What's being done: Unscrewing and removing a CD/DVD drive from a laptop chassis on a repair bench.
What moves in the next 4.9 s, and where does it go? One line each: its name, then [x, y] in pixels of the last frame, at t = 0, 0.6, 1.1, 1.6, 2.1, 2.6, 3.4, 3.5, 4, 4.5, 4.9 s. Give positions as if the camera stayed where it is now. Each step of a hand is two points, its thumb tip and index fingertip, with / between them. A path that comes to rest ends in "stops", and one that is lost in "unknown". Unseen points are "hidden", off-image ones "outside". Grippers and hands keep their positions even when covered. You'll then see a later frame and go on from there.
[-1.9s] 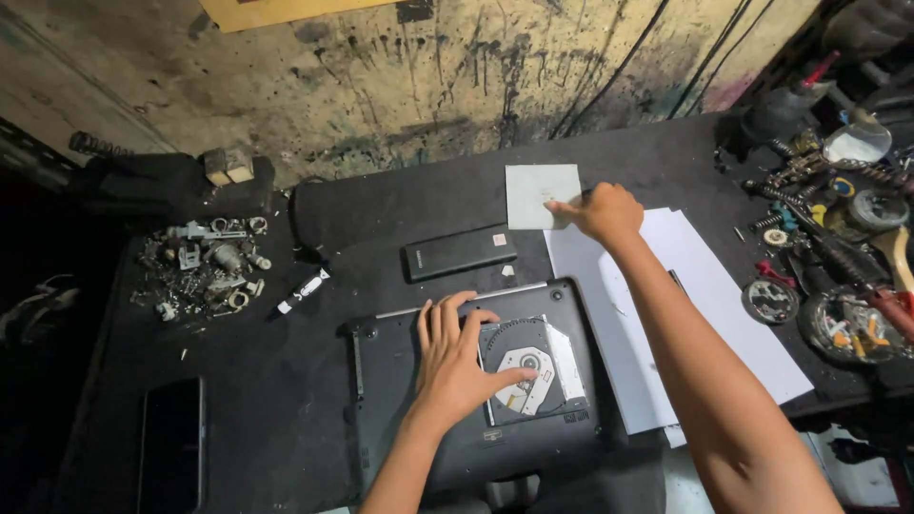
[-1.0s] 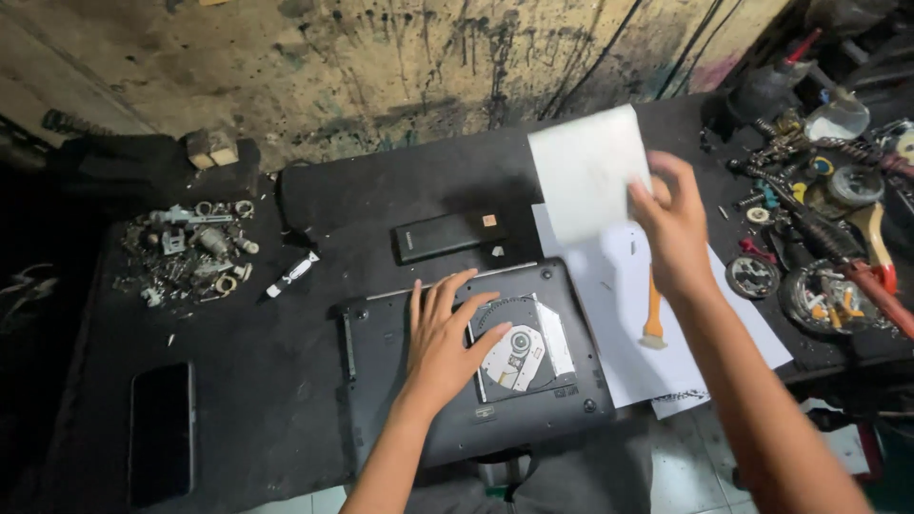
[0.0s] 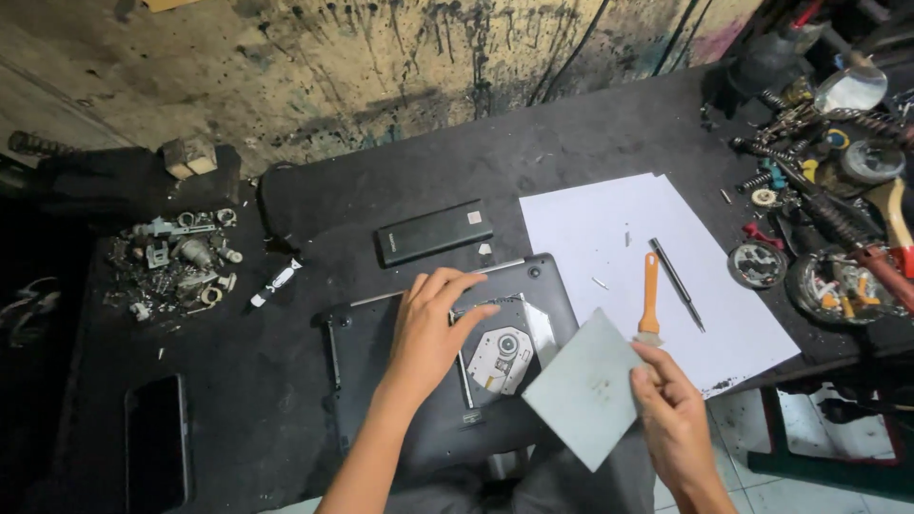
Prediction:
light grey metal drive cover plate: [588, 390] [526, 392] [524, 390] [551, 359] [504, 351] [503, 360] [471, 407] [465, 403] [456, 400] [474, 386] [465, 375]
slim CD/DVD drive body: [504, 351] [504, 351] [504, 351] [504, 351] hidden hidden [473, 409] [464, 406] [446, 405] [456, 401] [447, 389]
left hand: [491, 307]/[485, 281] [492, 285]/[494, 294] [465, 270]/[468, 273] [483, 488]/[495, 427] [454, 429]/[444, 386] [444, 431]/[444, 389] [405, 384]/[455, 330] [406, 394]/[444, 336] [389, 412]/[427, 341] [429, 391]/[435, 337] [425, 388]/[443, 335]
right hand: [637, 372]/[625, 350] [571, 364]/[553, 350] [568, 364]/[551, 350] [586, 323]/[570, 310] [507, 308]/[500, 297] [505, 321]/[505, 304] [491, 399]/[507, 332] [471, 455]/[492, 348] [456, 461]/[490, 366] [476, 428]/[485, 347] [458, 424]/[487, 347]

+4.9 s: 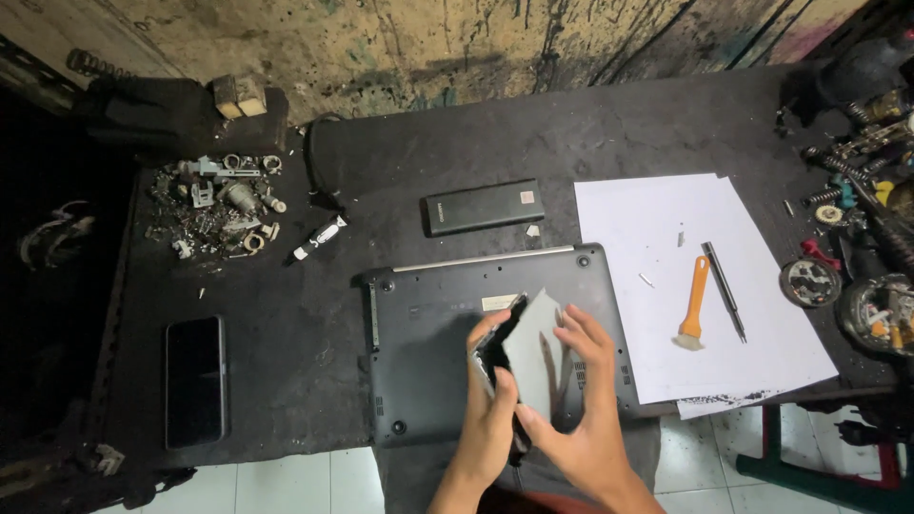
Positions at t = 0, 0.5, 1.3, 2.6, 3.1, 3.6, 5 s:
light grey metal drive cover plate: [533, 360] [515, 373] [529, 353] [524, 366] [535, 386] [540, 414] [524, 362]
slim CD/DVD drive body: [500, 368] [510, 379] [509, 360] [523, 363] [532, 379] [538, 405] [522, 356]
left hand: [499, 369]/[508, 316] [439, 341]/[500, 316] [427, 313]/[508, 292] [464, 338]/[500, 313] [500, 373]/[500, 388] [514, 411]/[525, 402] [501, 362]/[505, 348]
right hand: [520, 406]/[555, 334] [550, 361]/[553, 333] [567, 331]/[556, 320] [557, 347]/[576, 333] [570, 373]/[593, 350] [589, 400]/[601, 389] [577, 360]/[566, 354]

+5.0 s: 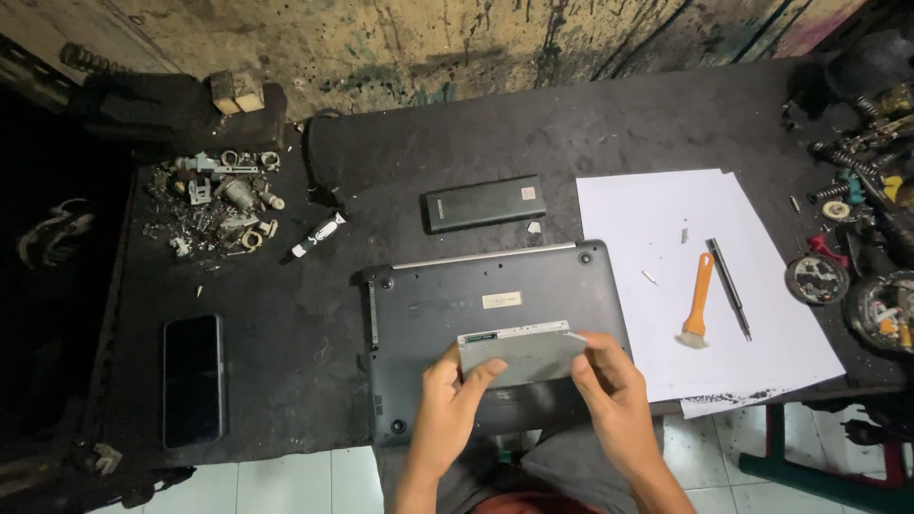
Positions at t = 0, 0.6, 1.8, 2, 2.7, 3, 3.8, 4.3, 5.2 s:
light grey metal drive cover plate: [523, 358] [533, 337] [538, 362] [527, 376] [515, 382] [489, 350] [493, 330] [494, 328] [501, 339]
black precision screwdriver: [730, 288] [730, 288] [730, 288] [730, 288] [730, 288] [730, 288] [748, 248] [744, 248] [622, 288]
left hand: [499, 359]/[503, 344] [502, 359]/[493, 339] [482, 362]/[506, 342] [463, 346]/[534, 328] [456, 354]/[509, 318] [466, 337]/[464, 305] [465, 311]/[446, 276] [468, 310]/[448, 276] [510, 351]/[483, 286]
right hand: [577, 356]/[565, 350] [581, 336]/[577, 333] [565, 343]/[558, 296] [562, 357]/[574, 287] [550, 360]/[555, 299] [741, 276]/[742, 262] [739, 251]/[809, 228] [735, 251]/[798, 235] [623, 288]/[667, 260]

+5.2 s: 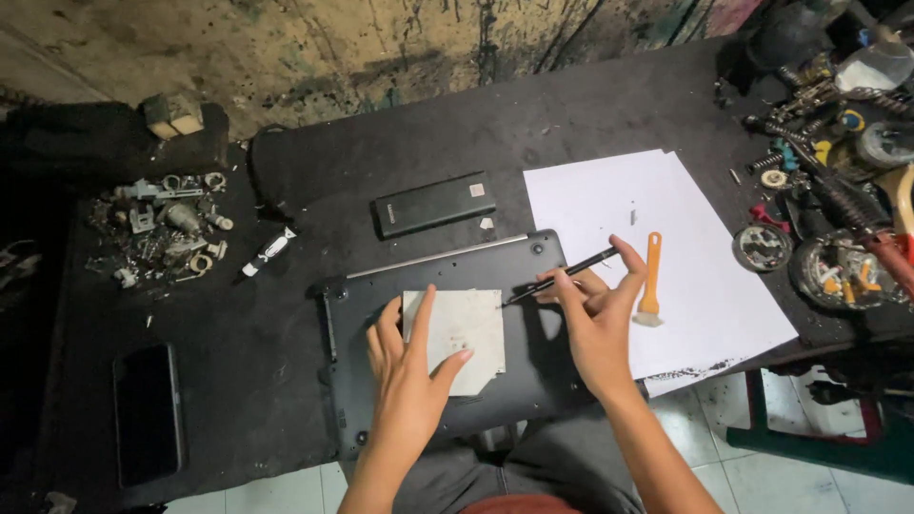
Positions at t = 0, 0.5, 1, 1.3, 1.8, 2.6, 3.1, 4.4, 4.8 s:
black precision screwdriver: [561, 277] [551, 264] [546, 263] [547, 263] [553, 264] [559, 265] [549, 264] [561, 276] [554, 277]
left hand: [464, 351]/[431, 289] [492, 316]/[484, 285] [493, 312]/[484, 286] [492, 313]/[490, 287] [490, 311]/[493, 287] [490, 317]/[480, 281] [480, 324]/[471, 294] [496, 301]/[495, 295] [497, 303]/[492, 299]
right hand: [563, 277]/[604, 244] [550, 265]/[598, 229] [548, 265]/[594, 229] [547, 265]/[594, 230] [557, 264]/[605, 231] [566, 262]/[615, 232] [544, 268]/[583, 244] [565, 274]/[616, 241] [559, 278]/[610, 243]

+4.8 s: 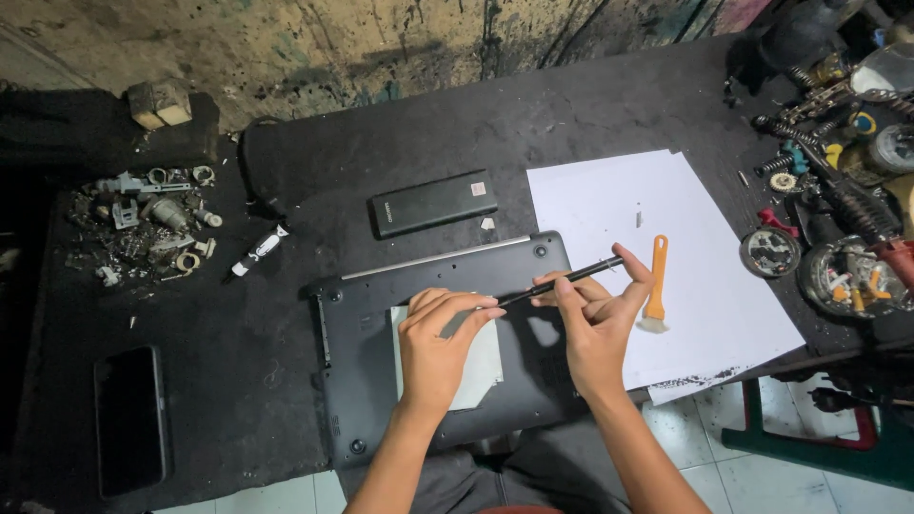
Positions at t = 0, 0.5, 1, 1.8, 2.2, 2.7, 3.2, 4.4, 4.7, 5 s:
light grey metal drive cover plate: [447, 356] [447, 355] [447, 357] [437, 335] [433, 338] stops
black precision screwdriver: [558, 281] [557, 282] [561, 275] [560, 302] [552, 318] [538, 322] [517, 335] [516, 328] stops
left hand: [500, 308]/[494, 304] [500, 309]/[494, 304] [497, 310]/[485, 293] [495, 345]/[443, 273] [485, 341]/[450, 269] stops
right hand: [564, 283]/[618, 247] [562, 283]/[617, 246] [558, 280]/[617, 243] [552, 310]/[619, 261] [542, 327]/[601, 282] [531, 329]/[577, 288] [512, 342]/[535, 307] [508, 341]/[534, 300] [513, 342]/[547, 297] [507, 344]/[529, 297]

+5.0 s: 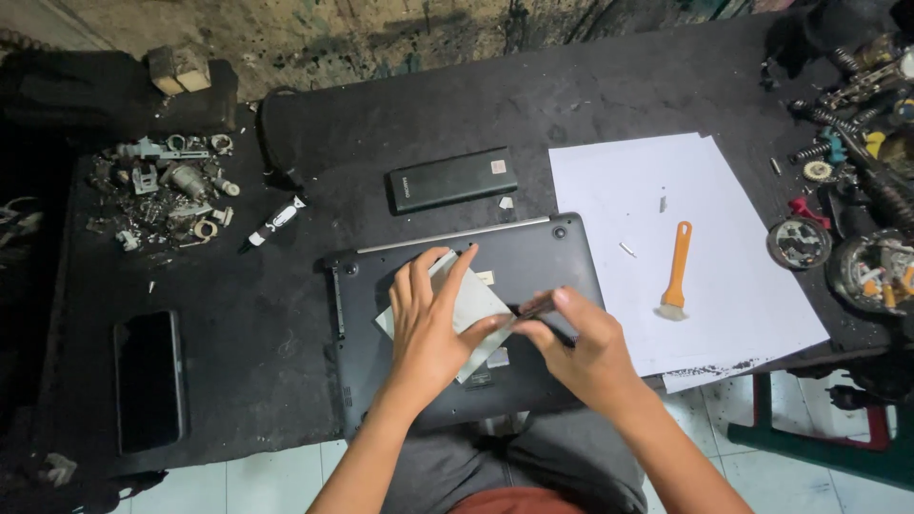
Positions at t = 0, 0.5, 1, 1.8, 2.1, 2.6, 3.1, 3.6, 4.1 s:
light grey metal drive cover plate: [447, 317] [448, 318] [451, 321] [463, 334] stops
black precision screwdriver: [534, 307] [529, 317] [595, 282] [701, 202] [659, 252] [574, 311] stops
left hand: [504, 323]/[474, 248] [508, 320]/[473, 249] [500, 319]/[476, 267] [467, 359]/[449, 312] [477, 358]/[454, 307] [486, 378]/[476, 321] stops
right hand: [524, 324]/[551, 277] [530, 322]/[540, 288] [576, 295]/[639, 255] [681, 204]/[756, 185] [637, 256]/[721, 225] [563, 310]/[617, 272] [554, 315]/[610, 275] stops

